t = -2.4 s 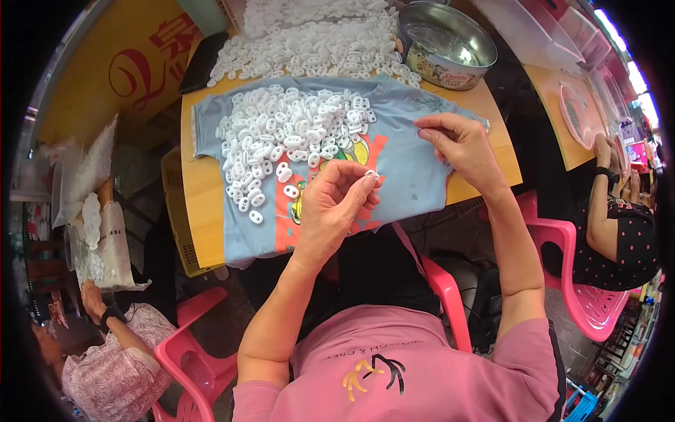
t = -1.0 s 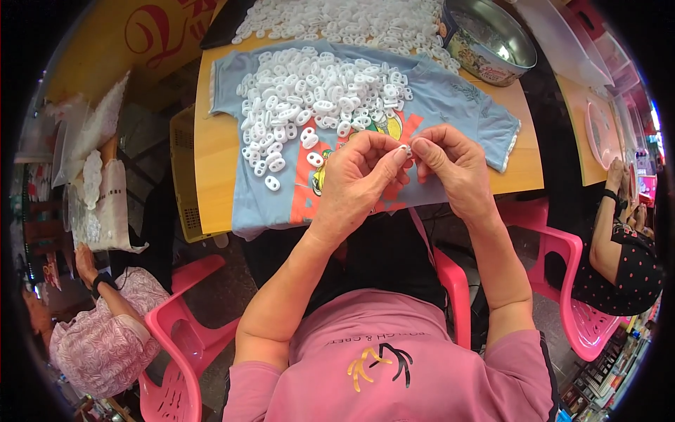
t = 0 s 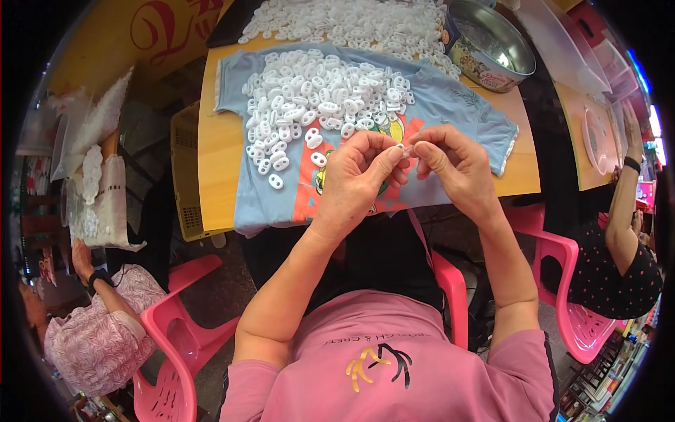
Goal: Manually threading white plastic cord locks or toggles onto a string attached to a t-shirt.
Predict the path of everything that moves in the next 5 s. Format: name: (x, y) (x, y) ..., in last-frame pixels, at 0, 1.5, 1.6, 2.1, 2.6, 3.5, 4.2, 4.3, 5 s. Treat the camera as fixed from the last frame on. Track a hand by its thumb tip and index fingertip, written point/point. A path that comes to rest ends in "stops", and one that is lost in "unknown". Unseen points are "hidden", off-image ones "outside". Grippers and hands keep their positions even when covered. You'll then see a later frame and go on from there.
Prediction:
white oval cord lock shell: hidden hidden hidden hidden hidden (405, 128) (422, 147) (425, 149) (410, 141)
left hand: (398, 149)/(399, 150) (401, 151)/(399, 154) (402, 153)/(400, 155) (403, 157)/(402, 155) (393, 164)/(391, 162) (390, 155)/(391, 146) (395, 156)/(397, 146) stops
right hand: (421, 145)/(416, 145) (422, 148)/(425, 152) (421, 146)/(425, 145) (409, 152)/(415, 153) (403, 128)/(404, 131) (417, 127)/(406, 119) (419, 145)/(417, 132) stops

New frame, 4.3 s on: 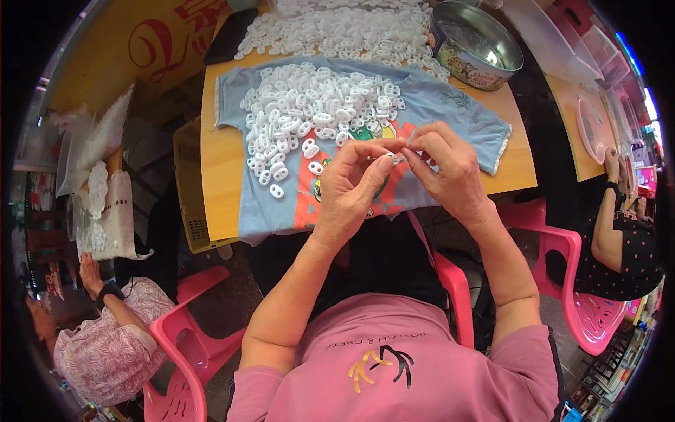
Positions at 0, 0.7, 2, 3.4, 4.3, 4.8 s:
white oval cord lock shell: (418, 153) (402, 145) (394, 145) (398, 199) (395, 197) (386, 191)
left hand: (388, 161)/(389, 152) (389, 157)/(387, 153) (386, 152)/(385, 151) (392, 214)/(409, 185) (391, 208)/(418, 201) (369, 190)/(407, 174)
right hand: (414, 150)/(411, 138) (415, 146)/(409, 136) (404, 155)/(402, 140) (408, 192)/(408, 134) (403, 203)/(407, 132) (401, 191)/(396, 137)

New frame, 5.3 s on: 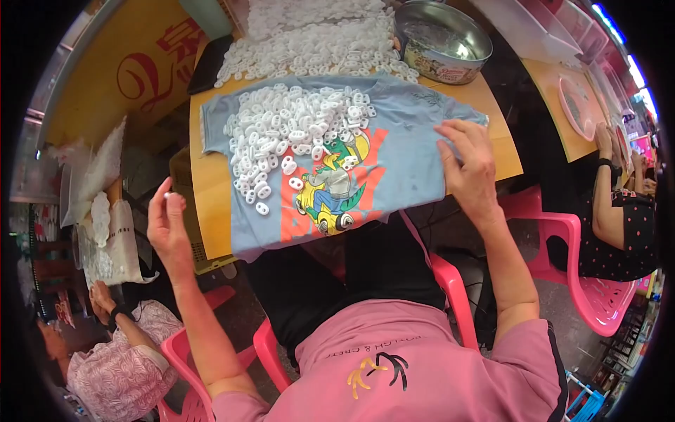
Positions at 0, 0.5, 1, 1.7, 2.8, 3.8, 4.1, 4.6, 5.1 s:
left hand: (172, 197)/(170, 182) (268, 173)/(266, 140) (461, 199)/(470, 162) (475, 228)/(480, 179) (358, 136)/(357, 130) (289, 179)/(287, 169) (295, 161)/(294, 151) (327, 109)/(324, 104) (299, 94)/(294, 99)
right hand: (442, 145)/(439, 131) (468, 118)/(469, 107) (459, 107)/(463, 100) (452, 110)/(454, 101) (395, 112)/(392, 103) (363, 136)/(354, 121) (377, 162)/(368, 149) (378, 181)/(371, 169) (376, 182)/(370, 171)

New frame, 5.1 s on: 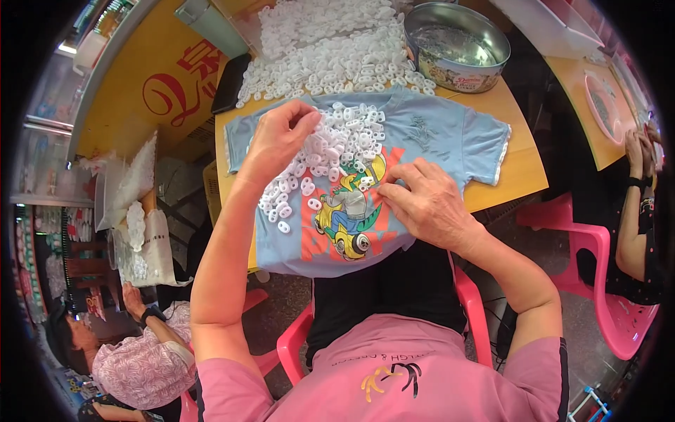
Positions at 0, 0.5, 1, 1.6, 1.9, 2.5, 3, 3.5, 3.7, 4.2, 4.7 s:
white cord lock plunger: (320, 114) (371, 150) (367, 181) stops
left hand: (318, 114)/(314, 118) (366, 153)/(366, 152) (356, 186)/(353, 174) (317, 149)/(308, 142) (314, 156)/(308, 149) (314, 175)/(319, 164) (327, 182)/(331, 172) (311, 191)/(309, 183) (320, 187)/(323, 175) (329, 190)/(325, 181) (301, 181)/(302, 172)
right hand: (397, 200)/(390, 189) (378, 156)/(371, 145) (389, 167)/(384, 154) (387, 177)/(384, 169) (387, 176)/(383, 168) (387, 172)/(382, 163) stops

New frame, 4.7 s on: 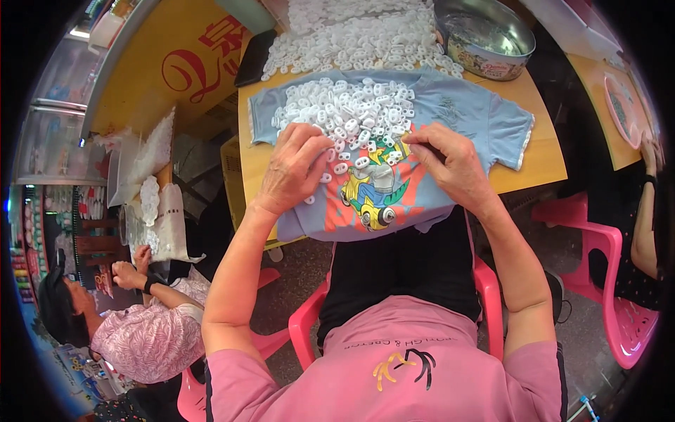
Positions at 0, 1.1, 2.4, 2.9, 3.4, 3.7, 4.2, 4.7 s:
left hand: (326, 155)/(328, 145) (353, 149)/(350, 143) (344, 155)/(339, 150) (377, 141)/(375, 135) (342, 122)/(346, 116) (326, 110)/(327, 106) (345, 127)/(342, 120) (343, 133)/(342, 126)

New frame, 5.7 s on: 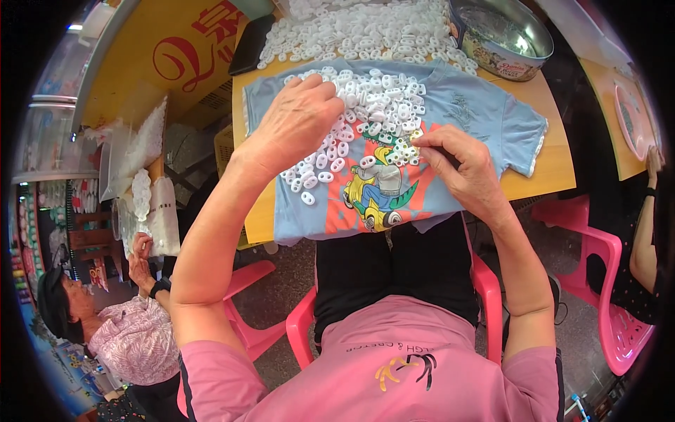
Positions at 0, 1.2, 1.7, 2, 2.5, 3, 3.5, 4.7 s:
white cord lock plunger: hidden (425, 131) (419, 138) (433, 133) (459, 128) (452, 143) (445, 147) (465, 160)
left hand: (328, 116)/(334, 115) (423, 142)/(418, 137) (407, 143)/(408, 128) (357, 155)/(354, 149) (341, 146)/(335, 139) (435, 149)/(434, 139) (435, 142)/(437, 144) (437, 155)/(437, 149)
right hand: (429, 152)/(423, 143) (435, 144)/(431, 130) (435, 148)/(431, 132) (441, 142)/(438, 125) (464, 135)/(464, 119) (462, 150)/(458, 133) (456, 157)/(451, 138) (469, 174)/(474, 160)

